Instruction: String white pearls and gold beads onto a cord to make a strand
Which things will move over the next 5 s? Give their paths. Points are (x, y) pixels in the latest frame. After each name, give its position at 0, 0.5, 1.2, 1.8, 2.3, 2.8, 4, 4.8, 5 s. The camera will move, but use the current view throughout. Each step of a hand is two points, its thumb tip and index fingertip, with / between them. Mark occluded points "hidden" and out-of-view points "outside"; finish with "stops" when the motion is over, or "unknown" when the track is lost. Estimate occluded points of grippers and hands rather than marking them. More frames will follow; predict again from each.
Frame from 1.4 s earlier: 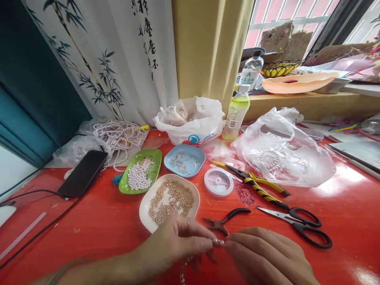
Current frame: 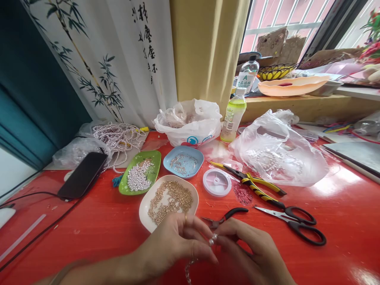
white pearl strand: (190, 264) (195, 269) (187, 264) (182, 257) (177, 246) (174, 238) (182, 248) (179, 253) (179, 251)
yellow and black pliers: (253, 183) (253, 183) (249, 182) (255, 179) (247, 193) (231, 213) (223, 229) (225, 234) (254, 185)
left hand: (217, 254)/(214, 241) (218, 259)/(224, 236) (210, 244)/(213, 234) (203, 231)/(207, 220) (197, 212)/(194, 204) (193, 206)/(188, 200) (205, 236)/(205, 224) (208, 234)/(207, 224) (206, 230)/(203, 220)
right hand: (218, 236)/(216, 246) (210, 239)/(210, 254) (247, 192)/(257, 188) (258, 177)/(258, 193) (248, 207)/(235, 199) (236, 226)/(222, 211) (238, 235)/(222, 226) (228, 240)/(218, 235) (249, 194)/(254, 198)

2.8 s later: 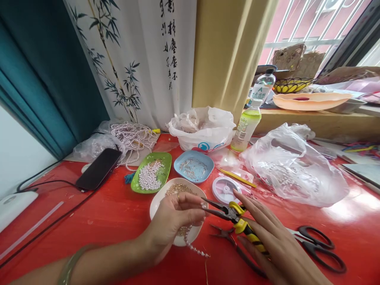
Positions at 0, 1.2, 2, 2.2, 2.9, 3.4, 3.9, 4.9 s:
white pearl strand: (188, 241) (197, 252) (194, 257) (192, 255) (199, 266) (192, 255) (191, 252) (191, 245)
small black-handled pliers: (235, 242) (235, 242) (235, 242) (235, 242) (235, 242) (246, 251) (239, 258) (225, 235)
yellow and black pliers: (243, 224) (235, 239) (236, 244) (266, 198) (270, 189) (281, 198) stops
left hand: (208, 212)/(201, 205) (220, 243)/(220, 232) (223, 242)/(221, 232) (220, 238)/(216, 227) (219, 250)/(220, 235) (208, 226)/(210, 212) (204, 214)/(206, 207) (203, 212)/(207, 203)
right hand: (249, 238)/(234, 221) (253, 247)/(234, 237) (242, 252)/(230, 244) (263, 207)/(267, 212) (268, 207)/(265, 207) (246, 239)/(235, 221) (250, 270)/(238, 234) (229, 234)/(232, 262)

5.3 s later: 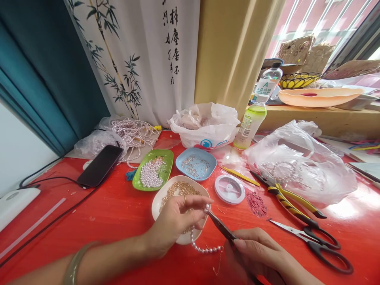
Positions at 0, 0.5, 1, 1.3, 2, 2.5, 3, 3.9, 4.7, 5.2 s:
white pearl strand: (194, 245) (195, 246) (194, 246) (195, 247) (199, 253) (198, 252) (198, 253) (198, 252) (197, 249) (194, 245)
small black-handled pliers: (230, 237) (231, 238) (238, 239) (250, 240) (257, 248) stops
yellow tweezers: (240, 176) (240, 176) (240, 176) (240, 176) (240, 176) (240, 176) (229, 171) (242, 181) (241, 175) (237, 191)
left hand: (205, 212)/(211, 203) (206, 213)/(211, 203) (206, 214)/(210, 204) (207, 216)/(209, 205) (212, 220)/(212, 210) (212, 220)/(211, 210) (212, 221)/(212, 210) (212, 220)/(213, 209) (210, 212)/(212, 207) (207, 208)/(211, 205)
right hand: (233, 236)/(241, 269) (232, 236)/(246, 275) (233, 242)/(230, 241) (246, 248)/(243, 232) (342, 270)/(313, 238) (306, 229)/(296, 218) (237, 172)/(236, 173) (244, 176)/(240, 175) (249, 181)/(243, 179) (236, 197)/(238, 206)

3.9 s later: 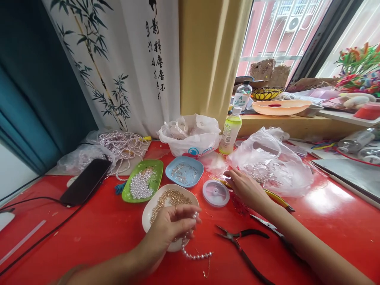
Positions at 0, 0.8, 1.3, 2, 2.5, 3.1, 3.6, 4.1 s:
yellow tweezers: (226, 183) (225, 178) (218, 192) (223, 245) (222, 245) (206, 224) stops
left hand: (198, 221)/(199, 211) (195, 214)/(198, 209) (193, 210)/(198, 208) (196, 217)/(198, 211) (196, 218)/(198, 212) (196, 218)/(196, 211) (195, 220)/(193, 210) (198, 222)/(194, 221)
right hand: (228, 179)/(224, 178) (233, 183)/(227, 182) (218, 197)/(221, 206) (202, 220)/(205, 245) (201, 221)/(204, 245) (200, 222)/(212, 254) (206, 227)/(210, 248) (206, 225)/(209, 244)

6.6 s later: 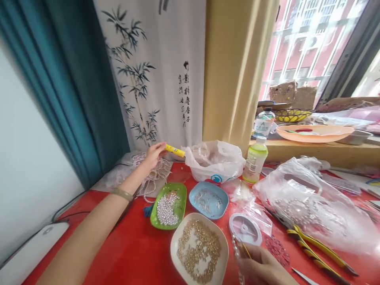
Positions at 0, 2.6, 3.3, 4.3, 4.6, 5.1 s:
white pearl strand: (239, 261) hidden (227, 268) (223, 274) (222, 275) (218, 280)
yellow tweezers: (245, 250) outside (241, 238) (248, 243) (251, 244) (244, 253)
right hand: (232, 257)/(241, 268) outside (230, 241)/(233, 254) (234, 240)/(245, 260) (236, 242)/(243, 259) (247, 253)/(241, 258)

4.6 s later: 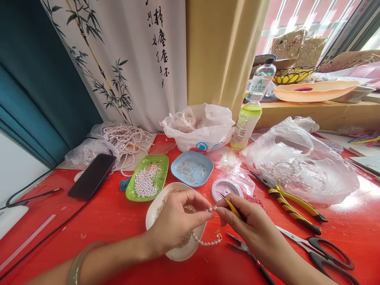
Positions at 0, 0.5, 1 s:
white pearl strand: (198, 241) (193, 247) (179, 253)
yellow tweezers: (233, 208) (224, 218) (249, 209)
right hand: (217, 208)/(223, 222) (228, 218)/(220, 222) (228, 200)/(218, 203)

